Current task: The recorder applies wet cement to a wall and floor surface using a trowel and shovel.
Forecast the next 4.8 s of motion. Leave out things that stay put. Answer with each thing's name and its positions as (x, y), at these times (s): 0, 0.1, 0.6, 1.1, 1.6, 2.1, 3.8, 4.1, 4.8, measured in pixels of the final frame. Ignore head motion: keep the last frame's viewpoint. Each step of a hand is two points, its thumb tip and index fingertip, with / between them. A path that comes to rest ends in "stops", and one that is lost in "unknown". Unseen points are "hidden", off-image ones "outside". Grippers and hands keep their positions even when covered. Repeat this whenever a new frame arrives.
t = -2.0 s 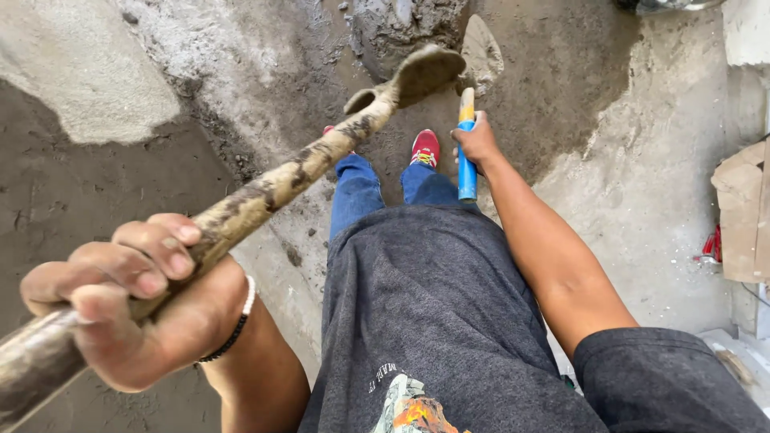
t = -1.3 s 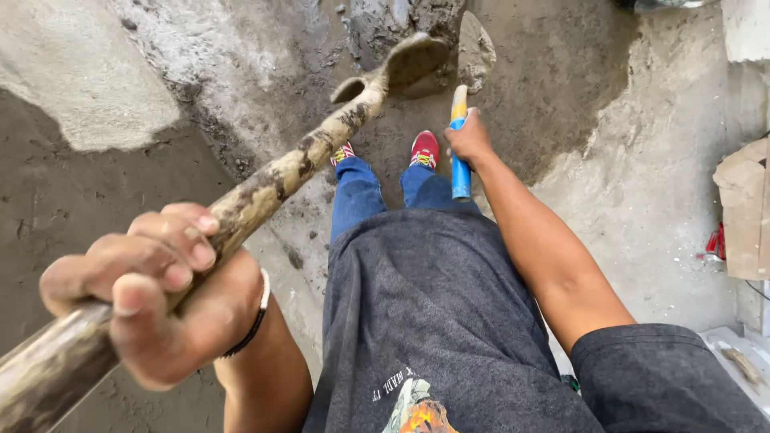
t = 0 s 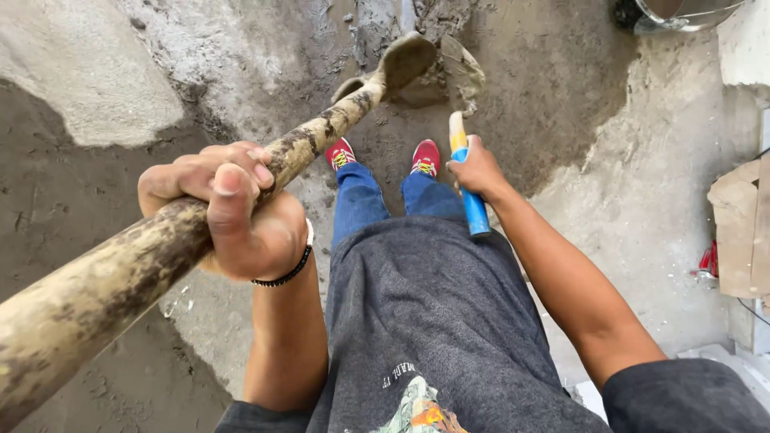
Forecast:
long-handled shovel: (319, 132) (317, 127) (322, 126) (321, 126) (330, 136) (330, 144) (275, 249) (281, 274) (290, 280)
blue-handled trowel: (458, 130) (470, 130) (447, 131) (484, 92) (426, 140) (431, 118) hidden (637, 192) (587, 133)
left hand: (211, 177)/(191, 192) (194, 171)/(177, 190) (167, 156)/(171, 176) (197, 156)/(188, 167) (203, 165)/(193, 176) (239, 159)/(223, 174) (237, 261)/(229, 271) (250, 289)/(245, 295) (230, 321)/(239, 326)
right hand: (449, 158)/(467, 141) (457, 160)/(471, 148) (431, 151)/(434, 151) (468, 125)/(484, 113) (410, 159)/(417, 163) (414, 133)/(419, 134) unknown

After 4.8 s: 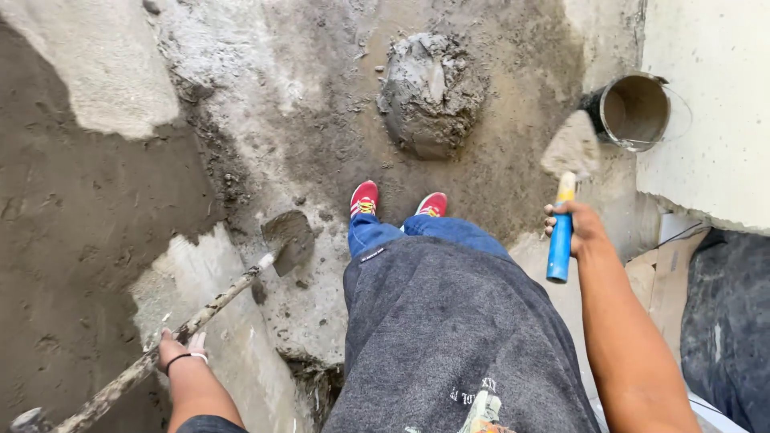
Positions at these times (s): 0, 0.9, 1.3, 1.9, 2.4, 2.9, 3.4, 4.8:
long-handled shovel: (235, 289) (320, 232) stops
blue-handled trowel: (567, 186) (440, 139) (437, 136) (423, 169) (397, 163) (430, 144) (458, 147) (458, 147)
black bucket with wire handle: (629, 111) (629, 111) (629, 111) (629, 111) (629, 111) (591, 116) (588, 104) (495, 91)
left hand: (165, 327)/(171, 335) (459, 216)/(450, 212) (430, 213)/(423, 209) (436, 198)/(434, 200) (423, 176)/(419, 181) (457, 155)/(442, 141) (605, 118)/(584, 101) (502, 113)/(503, 105)
right hand: (561, 203)/(551, 200) (445, 143)/(449, 137) (442, 139)/(444, 138) (427, 169)/(432, 165) (538, 146)/(540, 133) (631, 142)/(625, 143) (620, 137)/(625, 129) (530, 111)/(542, 109)

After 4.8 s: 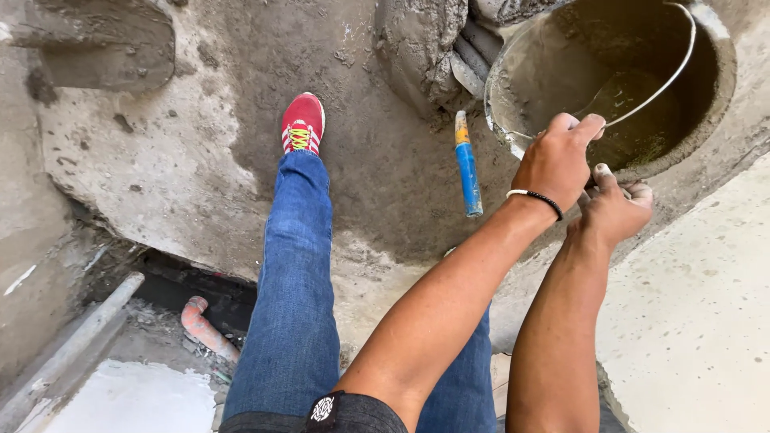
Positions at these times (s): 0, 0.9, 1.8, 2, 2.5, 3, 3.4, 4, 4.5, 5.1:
blue-handled trowel: (461, 125) (461, 125) (461, 125) (461, 125) (461, 125) (461, 125) (461, 125) (462, 97) (434, 128) (444, 11)
black bucket with wire handle: (611, 82) (599, 86) (598, 84) (594, 84) (609, 155) (644, 188) (626, 187) (597, 152) stops
left hand: (586, 137)/(602, 123) (577, 135)/(592, 124) (573, 136)/(589, 126) (586, 144)/(600, 137) (533, 197)/(530, 171) (392, 211)/(388, 197) (412, 271)/(405, 254) (400, 244)/(394, 227) (405, 241)/(399, 222) (413, 230)/(410, 213)
right hand: (605, 166)/(624, 183) (593, 163)/(613, 180) (595, 159)/(614, 175) (595, 169)/(606, 172) (580, 241)/(587, 241) (605, 260)/(607, 262) (577, 261)/(572, 252) (440, 126)/(466, 124) (414, 169)/(436, 154) (418, 58)/(423, 55)

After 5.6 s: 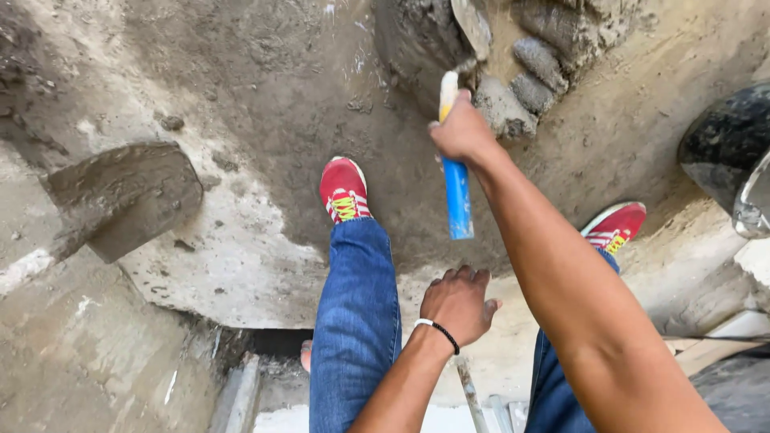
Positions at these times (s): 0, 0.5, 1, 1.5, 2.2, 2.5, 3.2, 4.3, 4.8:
blue-handled trowel: (449, 94) (426, 107) (407, 141) (422, 160) (627, 65) (604, 62) (587, 127) (417, 27) hidden
left hand: (497, 307)/(482, 281) (487, 303)/(477, 280) (488, 309)/(476, 294) (485, 313)/(483, 300) (488, 312)/(475, 287) (484, 306)/(468, 279) (482, 303)/(469, 277) (506, 313)/(493, 287) (490, 314)/(485, 295)
right hand: (432, 124)/(456, 102) (411, 141)/(433, 119) (394, 174)/(415, 153) (403, 183)/(412, 177) (601, 70)/(608, 70) (599, 54)/(580, 70) (582, 127)/(575, 150) outside unknown

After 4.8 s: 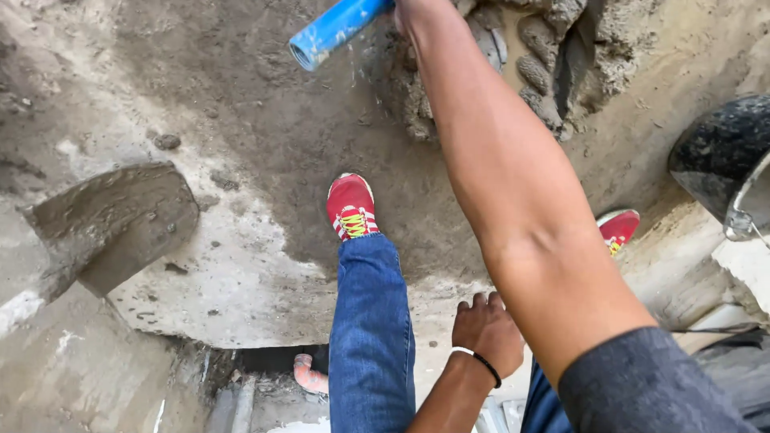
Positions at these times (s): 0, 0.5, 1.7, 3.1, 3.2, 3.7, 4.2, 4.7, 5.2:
blue-handled trowel: hidden hidden (395, 91) (725, 76) (704, 57) (679, 94) (640, 24) (641, 117) (640, 47)
left hand: (522, 339)/(514, 317) (522, 336)/(512, 313) (513, 347)/(508, 320) (532, 324)/(514, 299) (533, 324)/(514, 300) (536, 323)/(516, 295) (534, 320)/(514, 295) stops

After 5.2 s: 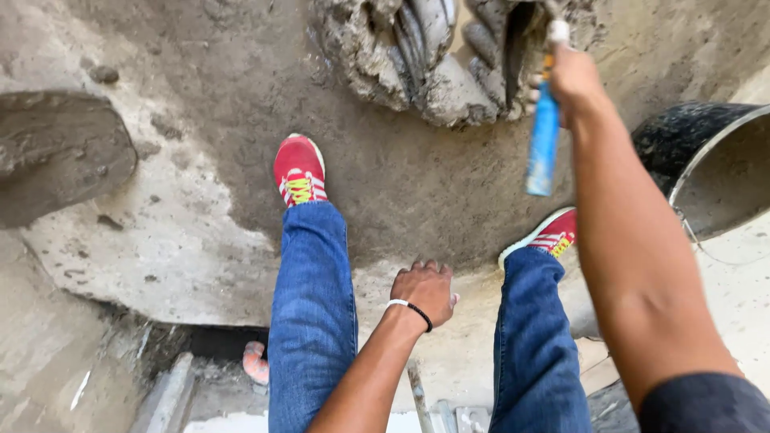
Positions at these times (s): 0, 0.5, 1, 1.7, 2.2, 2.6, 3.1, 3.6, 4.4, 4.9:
blue-handled trowel: (555, 51) (428, 142) (371, 144) (552, 117) (544, 114) (420, 142) (573, 89) (566, 131) (490, 141) (562, 118)
left hand: (455, 299)/(441, 275) (452, 298)/(441, 280) (454, 290)/(447, 267) (454, 299)/(442, 274) (453, 298)/(441, 274) (449, 301)/(440, 276) (447, 298)/(438, 274) (450, 296)/(439, 273) (438, 259)/(433, 249) (569, 173)/(542, 173)
right hand: (552, 51)/(538, 63) (435, 142)/(425, 160) (381, 138)/(365, 159) (543, 123)/(565, 126) (543, 122)/(536, 138) (421, 139)/(415, 157) (571, 86)/(564, 103) (564, 144)/(554, 159) (488, 157)/(479, 160) (670, 211)/(670, 210)

